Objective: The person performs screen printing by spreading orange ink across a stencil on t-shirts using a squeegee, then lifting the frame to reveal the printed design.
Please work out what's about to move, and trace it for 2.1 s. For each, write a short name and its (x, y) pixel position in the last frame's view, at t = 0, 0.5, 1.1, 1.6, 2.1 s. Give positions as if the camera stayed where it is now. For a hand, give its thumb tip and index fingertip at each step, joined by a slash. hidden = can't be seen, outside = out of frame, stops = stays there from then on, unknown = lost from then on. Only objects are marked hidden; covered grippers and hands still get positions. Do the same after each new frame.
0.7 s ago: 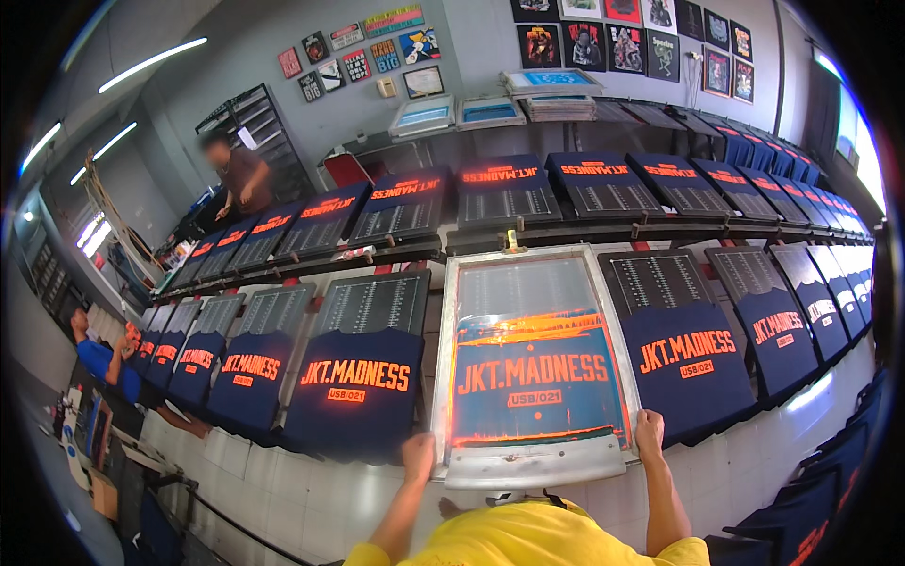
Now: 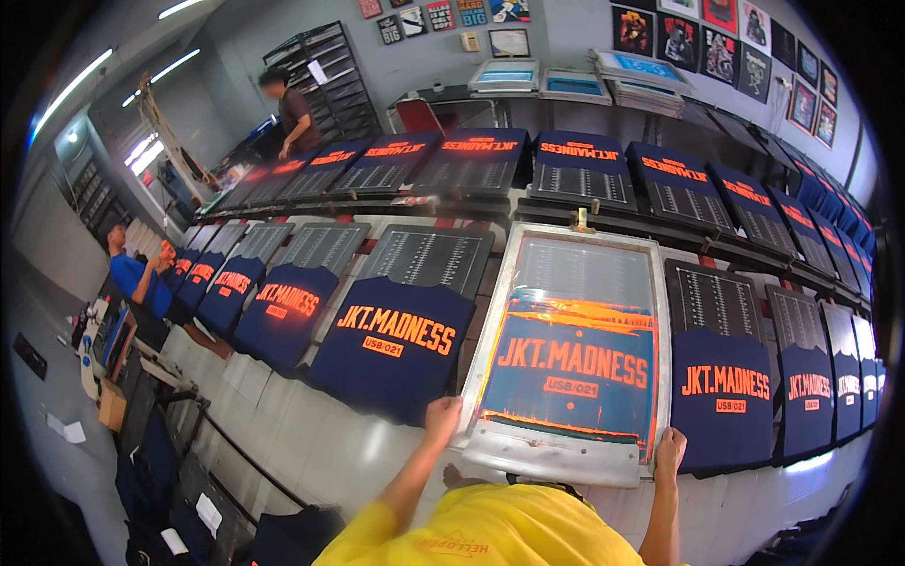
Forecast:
left hand: (458, 399)/(460, 402) (468, 398)/(466, 401) (466, 394)/(463, 398) (450, 397)/(455, 400) (529, 478)/(535, 487)
right hand: (669, 431)/(663, 441) (670, 429)/(670, 429) (666, 426)/(662, 435) (644, 432)/(650, 416) (582, 461)/(581, 441)

